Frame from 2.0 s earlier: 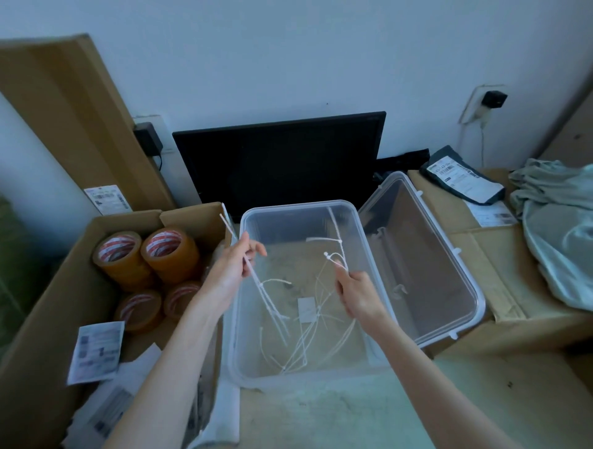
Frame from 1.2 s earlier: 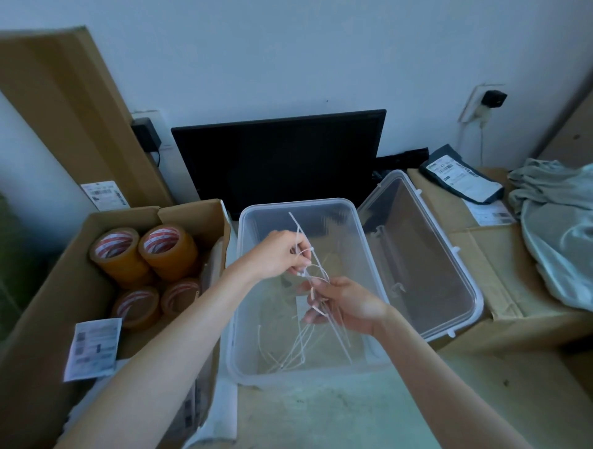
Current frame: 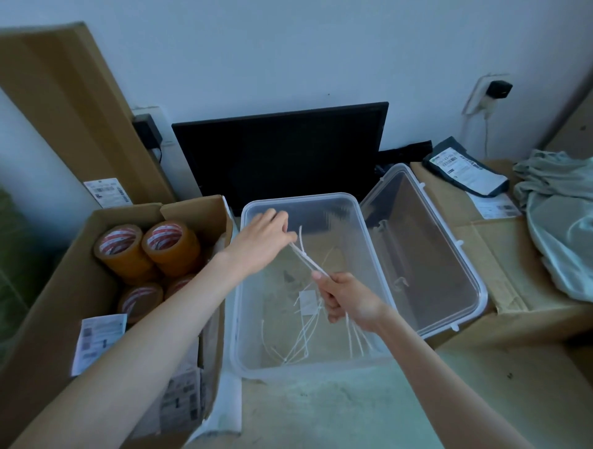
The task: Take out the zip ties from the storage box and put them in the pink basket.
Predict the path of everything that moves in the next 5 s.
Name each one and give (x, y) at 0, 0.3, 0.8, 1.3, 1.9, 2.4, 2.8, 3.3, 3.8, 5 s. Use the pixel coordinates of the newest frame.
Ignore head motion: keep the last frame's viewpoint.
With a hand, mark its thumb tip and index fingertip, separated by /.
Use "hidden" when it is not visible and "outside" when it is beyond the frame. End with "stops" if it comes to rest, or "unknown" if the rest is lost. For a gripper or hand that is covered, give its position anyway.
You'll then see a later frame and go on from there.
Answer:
bunch of white zip ties: (322, 275) (362, 263) (371, 267) (373, 262) (339, 239) (358, 241) (338, 245) (363, 241) (335, 243) (316, 273)
left hand: (276, 237)/(297, 230) (295, 262)/(293, 248) (303, 307)/(301, 301) (286, 251)/(291, 257) (289, 247)/(293, 261) (269, 241)/(280, 258) (302, 257)/(312, 263) (297, 274)/(297, 287) (261, 214)/(269, 211) (306, 300)/(311, 243)
right hand: (313, 273)/(333, 290) (351, 260)/(349, 277) (360, 260)/(349, 271) (365, 258)/(361, 274) (315, 262)/(319, 251) (345, 244)/(344, 259) (314, 251)/(314, 254) (356, 230)/(355, 240) (312, 267)/(333, 257) (317, 268)/(320, 264)

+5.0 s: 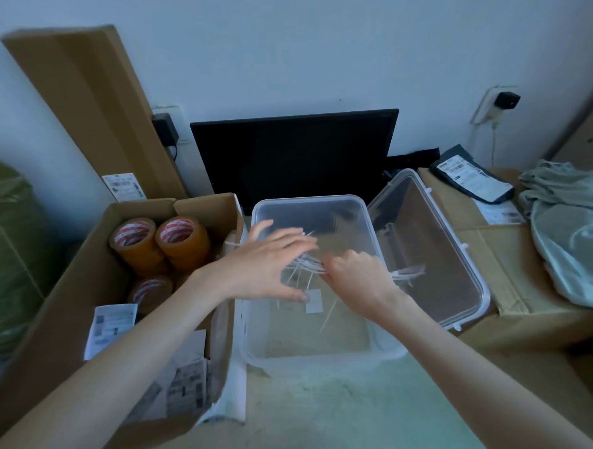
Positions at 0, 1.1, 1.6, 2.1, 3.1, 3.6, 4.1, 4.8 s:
bunch of white zip ties: (324, 268) outside outside outside outside outside outside outside
left hand: (315, 292)/(321, 240) outside outside outside outside unknown
right hand: (326, 264)/(328, 260) outside outside outside outside outside outside outside

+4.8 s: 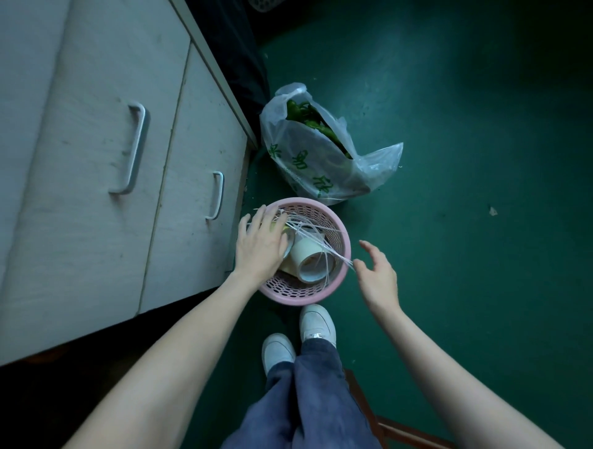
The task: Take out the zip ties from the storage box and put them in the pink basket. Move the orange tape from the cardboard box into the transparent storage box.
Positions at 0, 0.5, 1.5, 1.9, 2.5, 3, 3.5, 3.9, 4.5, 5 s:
left hand: (281, 236)/(279, 219) (251, 265)/(265, 253) unknown
right hand: (357, 261)/(360, 241) (384, 281)/(378, 257) unknown

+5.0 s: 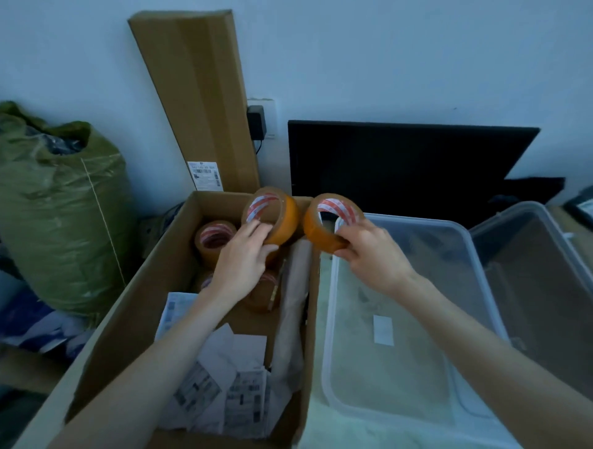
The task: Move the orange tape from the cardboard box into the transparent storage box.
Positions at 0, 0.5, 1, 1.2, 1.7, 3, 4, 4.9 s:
orange tape roll: (332, 222) (366, 262) (356, 277) (357, 279) (355, 289) stops
orange tape roll: (271, 215) (289, 236) (296, 233) (297, 233) (313, 243) (358, 272) (359, 278) (359, 278)
left hand: (274, 242)/(271, 222) (286, 269)/(284, 250) (290, 266)/(292, 247) (292, 266)/(295, 246) (303, 272)/(313, 252) (295, 256)/(303, 246) (255, 262)/(258, 240) (246, 260)/(263, 244)
right hand: (336, 249)/(337, 249) (372, 283)/(369, 274) (361, 296)/(353, 284) (359, 296)/(354, 284) (354, 264)/(348, 228) (367, 293)/(366, 284) (363, 255)/(359, 243) (352, 261)/(345, 247)

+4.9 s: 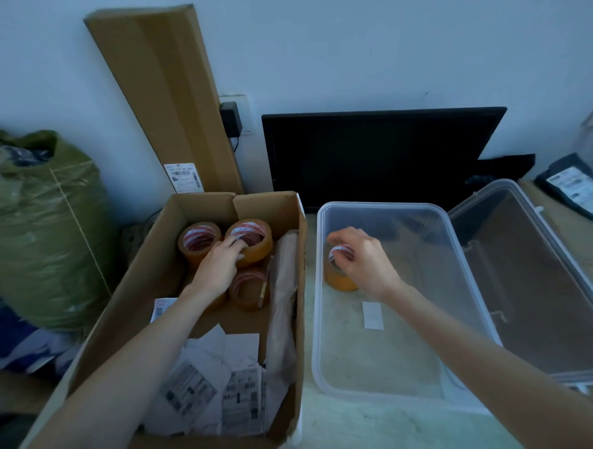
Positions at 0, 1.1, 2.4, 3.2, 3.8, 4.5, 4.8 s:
orange tape roll: (249, 241) (305, 245) (358, 243) (345, 251) (343, 261) stops
orange tape roll: (199, 241) (199, 241) (270, 217) (292, 217) (342, 231) (348, 243) (346, 245)
left hand: (232, 259)/(248, 242) (245, 243)/(248, 229) (265, 239)/(269, 225) (284, 244)/(290, 229) (320, 250)/(334, 236) (271, 254)/(279, 242) (254, 251)/(258, 237)
right hand: (336, 250)/(328, 238) (321, 269)/(316, 253) (365, 268)/(366, 255) (359, 264)/(358, 245) (357, 255)/(354, 244) (355, 262)/(356, 247) (357, 240)/(352, 228)

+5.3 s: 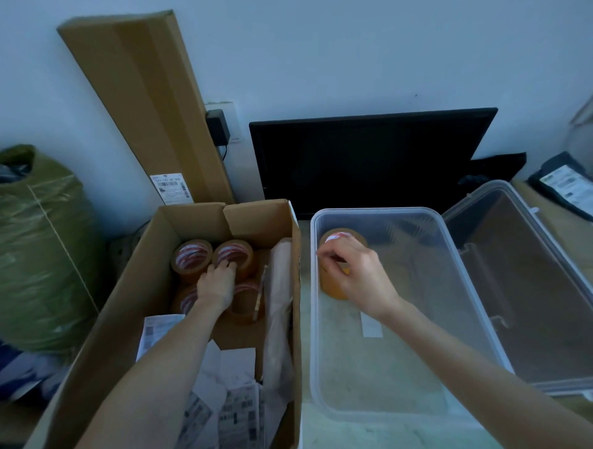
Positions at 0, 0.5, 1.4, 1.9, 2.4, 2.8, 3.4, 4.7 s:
orange tape roll: (233, 256) (252, 244) (342, 238) (345, 242) stops
orange tape roll: (246, 302) (246, 302) (246, 302) (246, 302) (246, 302) (242, 303) (229, 293) (303, 287)
orange tape roll: (186, 301) (186, 301) (186, 301) (186, 301) (186, 301) (186, 301) hidden (207, 310)
left hand: (227, 283)/(234, 262) (236, 263)/(249, 248) (291, 262)/(298, 239) (262, 276)/(267, 259) (235, 303)/(238, 284) (231, 323)/(240, 307) (216, 304)/(230, 284) (208, 325)/(212, 315)
right hand: (325, 258)/(320, 256) (333, 252)/(322, 235) (354, 261)/(353, 247) (356, 264)/(357, 239) (351, 261)/(342, 236) (322, 269)/(312, 259) (308, 280)/(295, 267) (325, 311)/(327, 293)

